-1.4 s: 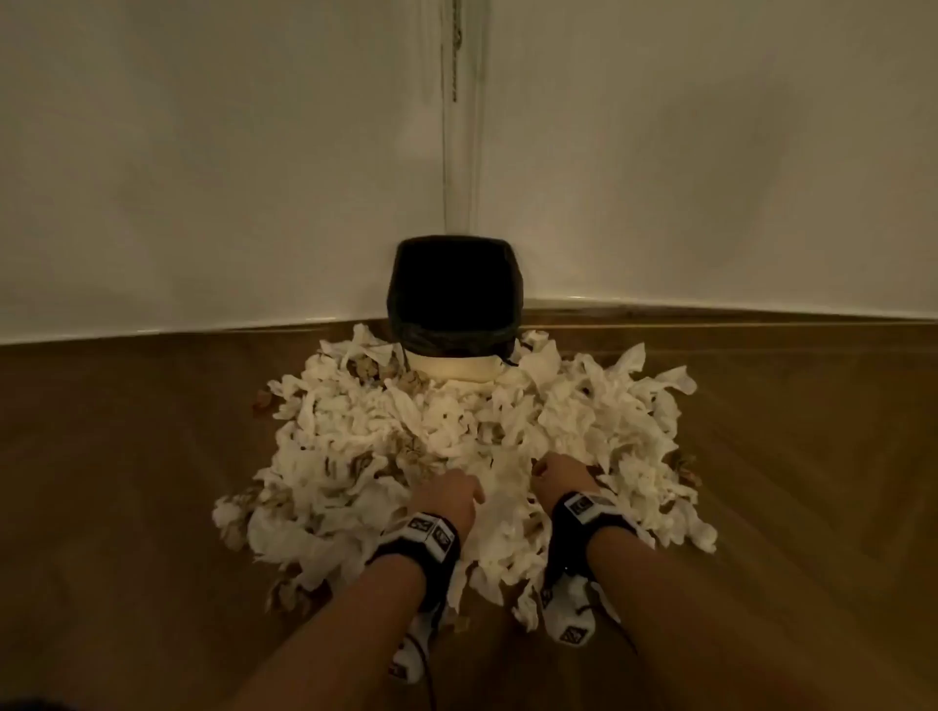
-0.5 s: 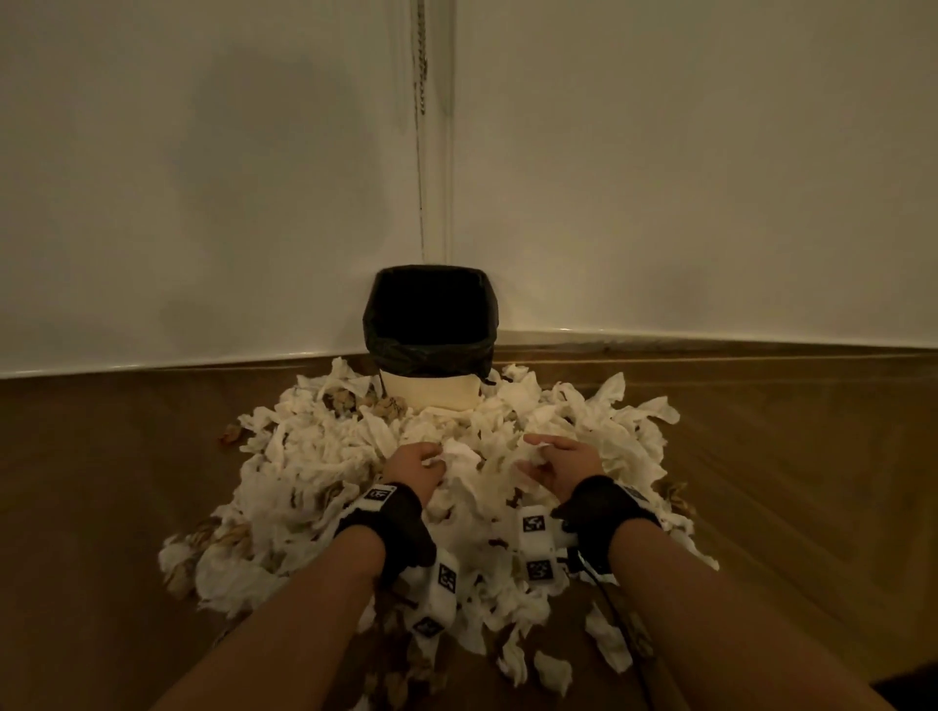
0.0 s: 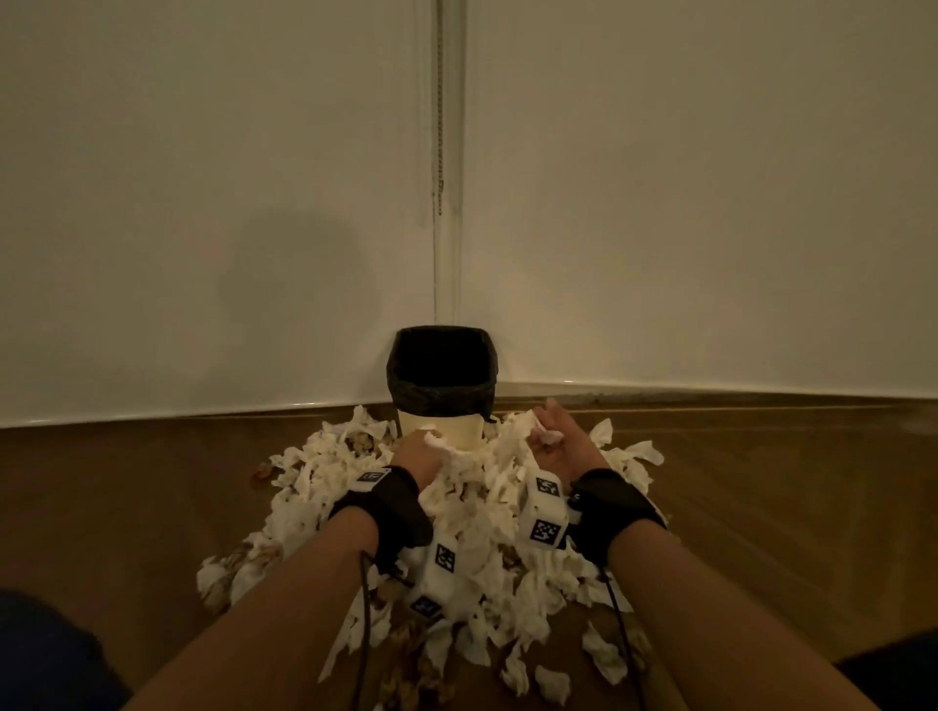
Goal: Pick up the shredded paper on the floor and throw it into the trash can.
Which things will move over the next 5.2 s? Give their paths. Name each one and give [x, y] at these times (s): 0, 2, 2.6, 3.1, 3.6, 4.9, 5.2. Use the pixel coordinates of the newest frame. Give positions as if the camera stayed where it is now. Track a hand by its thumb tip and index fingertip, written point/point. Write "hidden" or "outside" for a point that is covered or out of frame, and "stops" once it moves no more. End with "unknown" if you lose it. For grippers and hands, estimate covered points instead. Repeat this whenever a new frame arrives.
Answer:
wad of white shredded paper: [444, 446] [431, 353] hidden hidden hidden hidden hidden
wad of white shredded paper: [536, 431] [483, 354] hidden hidden hidden hidden hidden
wad of white shredded paper: hidden hidden hidden hidden hidden [451, 478] [428, 390]
wad of white shredded paper: hidden hidden hidden hidden hidden [576, 504] [563, 397]
left hand: [438, 455]/[450, 452] [434, 347]/[430, 347] [439, 385]/[446, 385] [519, 512]/[522, 505] [500, 506]/[500, 502] [459, 485]/[464, 469] [430, 403]/[441, 385]
right hand: [544, 406]/[531, 414] [482, 354]/[480, 352] [514, 390]/[505, 397] [586, 478]/[581, 489] [594, 514]/[589, 525] [580, 490]/[573, 484] [575, 368]/[559, 391]

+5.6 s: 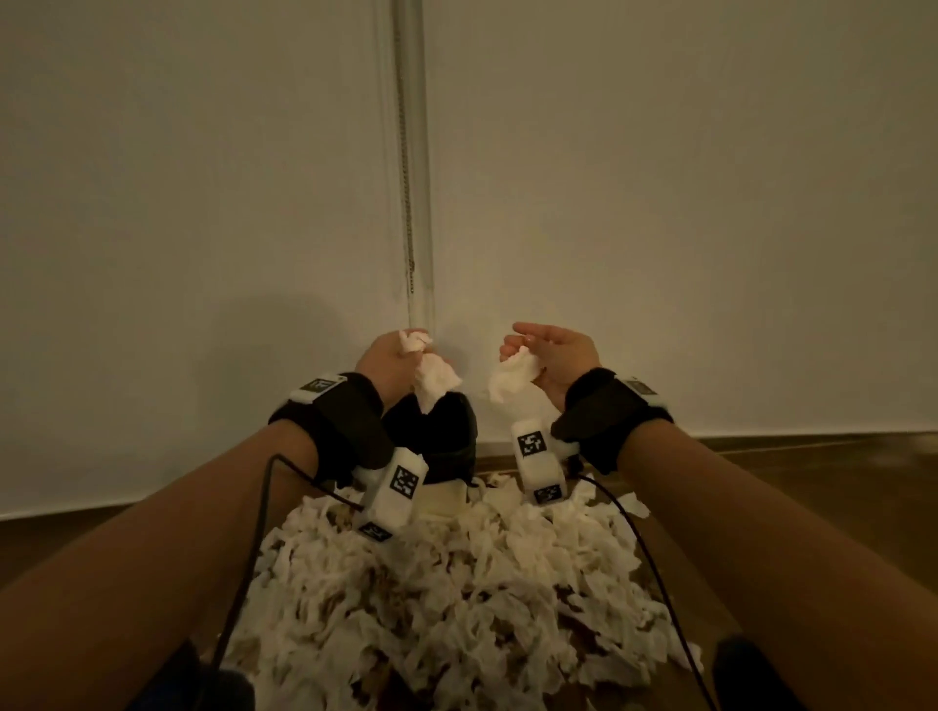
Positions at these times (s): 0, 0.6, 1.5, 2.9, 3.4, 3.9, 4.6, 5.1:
wad of white shredded paper: [429, 371] [436, 388] [410, 414] hidden hidden hidden hidden hidden
wad of white shredded paper: [513, 374] [518, 396] [453, 423] hidden hidden hidden hidden hidden
wad of white shredded paper: hidden hidden hidden hidden [458, 579] [450, 555] [427, 469] [412, 410]
wad of white shredded paper: hidden hidden hidden hidden [495, 610] [535, 566] [528, 460] [462, 425]
left hand: [420, 356]/[425, 343] [419, 364]/[434, 364] [409, 419]/[409, 407] [470, 629]/[469, 612] [451, 594]/[464, 592] [446, 553]/[455, 552] [420, 420]/[428, 424] [400, 410]/[410, 403]
right hand: [526, 344]/[514, 331] [520, 391]/[497, 374] [465, 422]/[461, 419] [483, 657]/[487, 629] [496, 633]/[496, 635] [525, 547]/[517, 555] [526, 444]/[515, 447] [459, 424]/[459, 418]

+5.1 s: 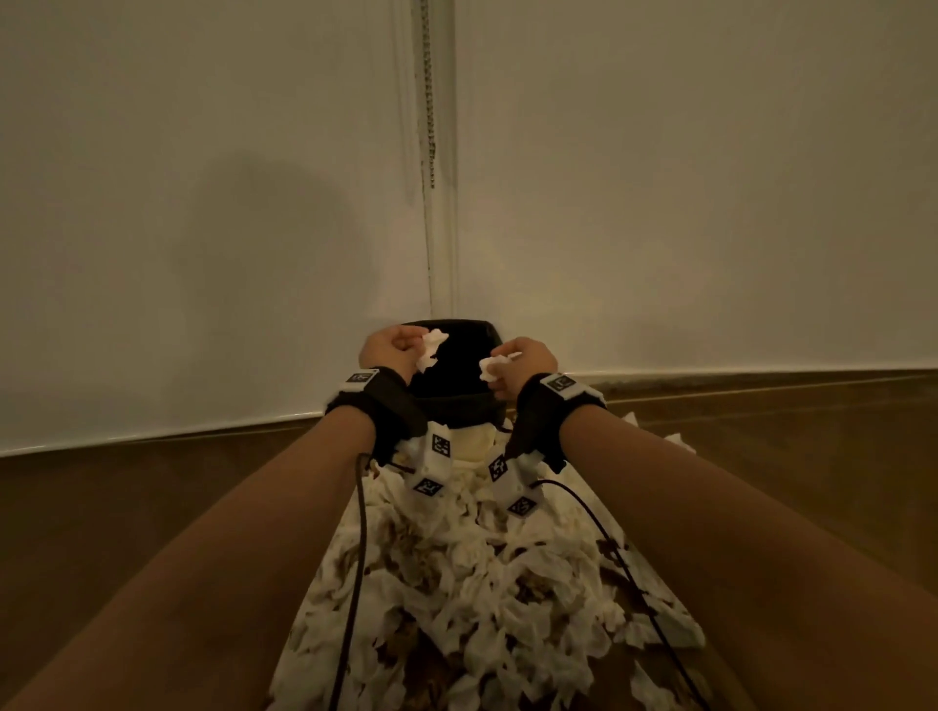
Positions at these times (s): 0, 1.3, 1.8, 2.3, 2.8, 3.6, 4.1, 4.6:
wad of white shredded paper: hidden hidden hidden [519, 512] [500, 457] [515, 262] [505, 282] hidden
wad of white shredded paper: hidden hidden hidden [590, 485] [598, 450] [681, 289] [665, 234] hidden
left hand: [416, 347]/[429, 339] [527, 507]/[531, 492] [541, 530]/[536, 513] [515, 515]/[513, 501] [490, 460]/[503, 450] [551, 261]/[544, 286] [480, 186]/[516, 274] [446, 252]/[475, 248]
right hand: [490, 365]/[491, 357] [579, 496]/[583, 484] [549, 510]/[548, 490] [600, 492]/[593, 471] [595, 441]/[595, 438] [682, 257]/[651, 237] [677, 230]/[640, 217] [661, 260]/[621, 251]

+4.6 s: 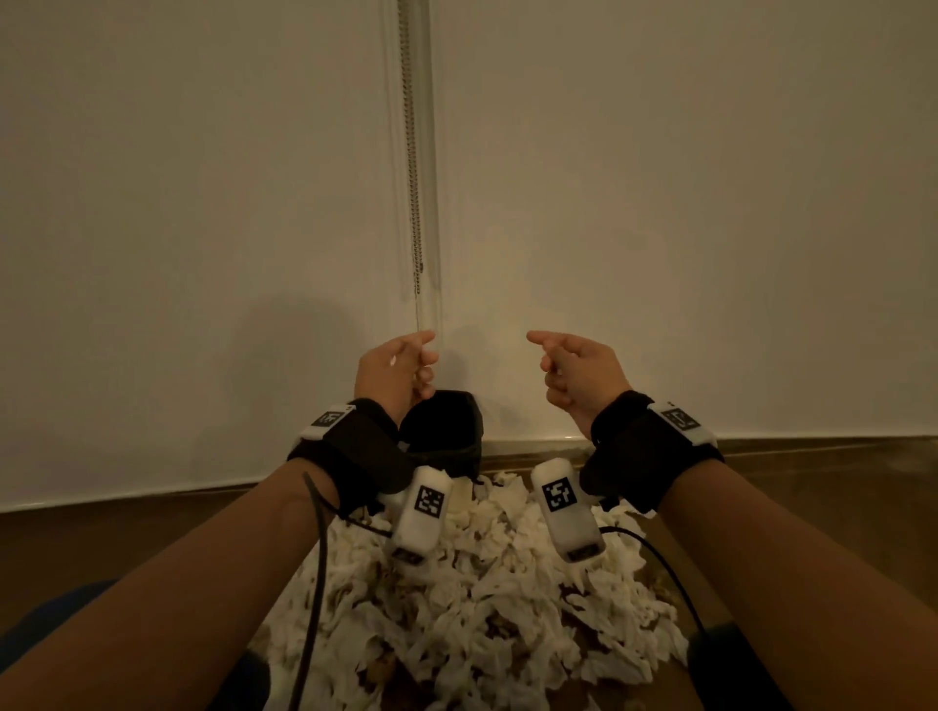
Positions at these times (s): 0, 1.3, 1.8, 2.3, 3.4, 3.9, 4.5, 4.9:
wad of white shredded paper: hidden [429, 379] [412, 406] [416, 444] hidden hidden hidden hidden
wad of white shredded paper: hidden [531, 374] [481, 424] hidden hidden hidden hidden hidden
wad of white shredded paper: outside outside outside outside outside outside outside [586, 700]
left hand: [417, 339]/[436, 337] [426, 372]/[433, 365] [417, 400]/[407, 396] [402, 408]/[406, 408] [562, 684]/[569, 683] outside outside outside
right hand: [550, 345]/[528, 339] [534, 371]/[530, 366] [484, 428]/[480, 425] [465, 418]/[465, 418] [611, 693]/[639, 682] [579, 704]/[610, 689] outside [574, 679]/[573, 677]

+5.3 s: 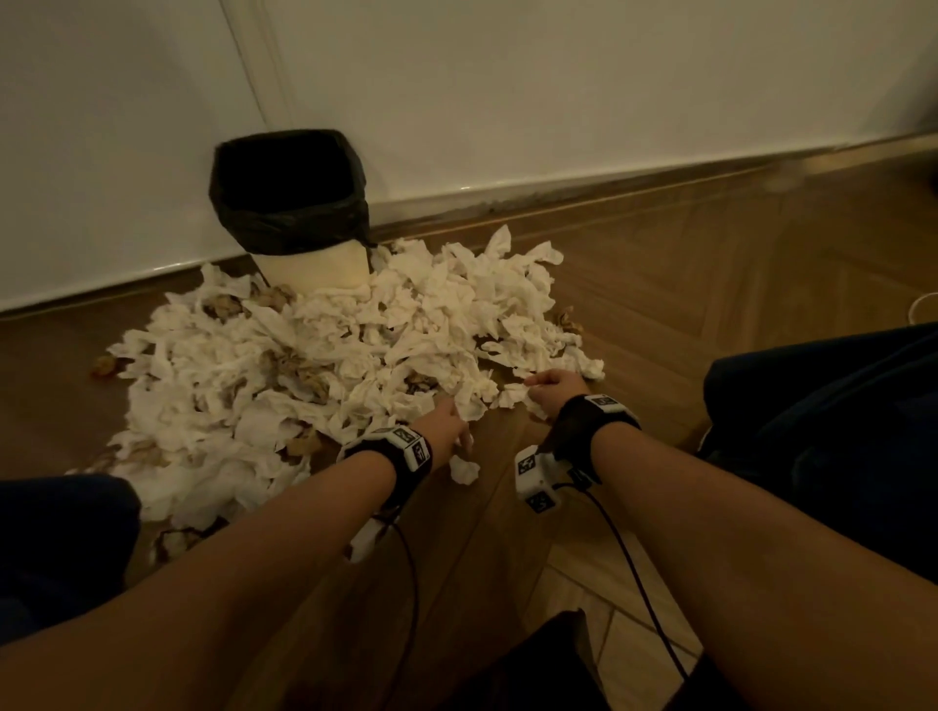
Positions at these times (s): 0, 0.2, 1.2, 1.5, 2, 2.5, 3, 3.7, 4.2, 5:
wad of white shredded paper: [463, 471] [468, 471] [464, 418] [424, 369] [347, 313] [298, 279] [255, 249] [298, 205] hidden hidden
wad of white shredded paper: [523, 397] [527, 401] [511, 397] [500, 364] [443, 311] [401, 287] [362, 215] [319, 170] hidden hidden
left hand: [449, 448]/[464, 450] [467, 457]/[467, 447] [475, 419]/[459, 421] [403, 368]/[422, 358] [344, 282]/[359, 305] [271, 288]/[297, 294] [234, 261]/[253, 235] [275, 171]/[249, 157] [241, 225]/[272, 240] [350, 544]/[351, 503]
right hand: [528, 393]/[522, 387] [528, 402]/[523, 396] [502, 389]/[495, 379] [495, 357]/[495, 342] [439, 302]/[442, 287] [408, 271]/[400, 278] [368, 206]/[358, 215] [329, 151]/[344, 171] [372, 215]/[355, 226] [341, 470]/[333, 461]

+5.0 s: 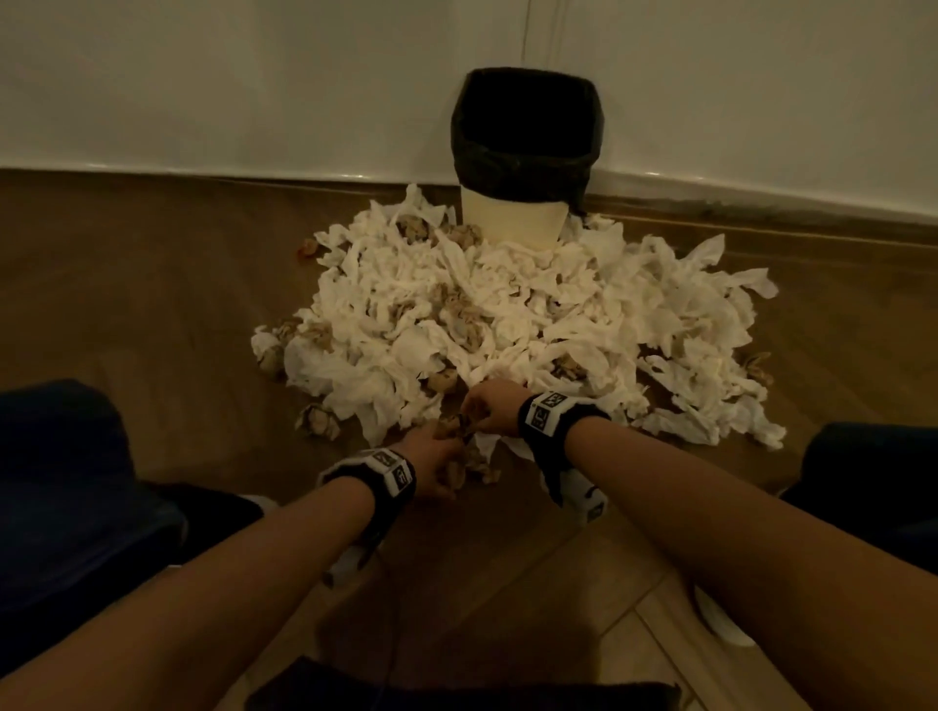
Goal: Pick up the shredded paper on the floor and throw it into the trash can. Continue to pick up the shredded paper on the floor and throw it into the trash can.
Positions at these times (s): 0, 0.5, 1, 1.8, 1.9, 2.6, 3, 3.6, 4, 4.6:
crumpled brown paper scraps: [453, 469] [454, 477] [450, 479] [468, 422] [466, 412] [493, 227] [515, 77] [513, 106] hidden hidden
white and brown paper scraps: [482, 454] hidden hidden [495, 411] [499, 406] [599, 239] [607, 94] [549, 120] hidden hidden
left hand: [452, 492]/[463, 455] [447, 497]/[480, 445] [438, 480]/[454, 459] [456, 417]/[466, 412] [462, 414]/[470, 393] [471, 217]/[478, 210] [510, 67]/[526, 64] [516, 102]/[507, 91] [506, 122]/[511, 119] [488, 375]/[494, 373]
right hand: [471, 424]/[464, 412] [485, 479]/[463, 434] [485, 458]/[481, 447] [495, 419]/[490, 423] [498, 412]/[497, 416] [603, 246]/[599, 236] [610, 91]/[619, 81] [569, 117]/[580, 108] [588, 172]/[580, 169] [563, 351]/[556, 359]

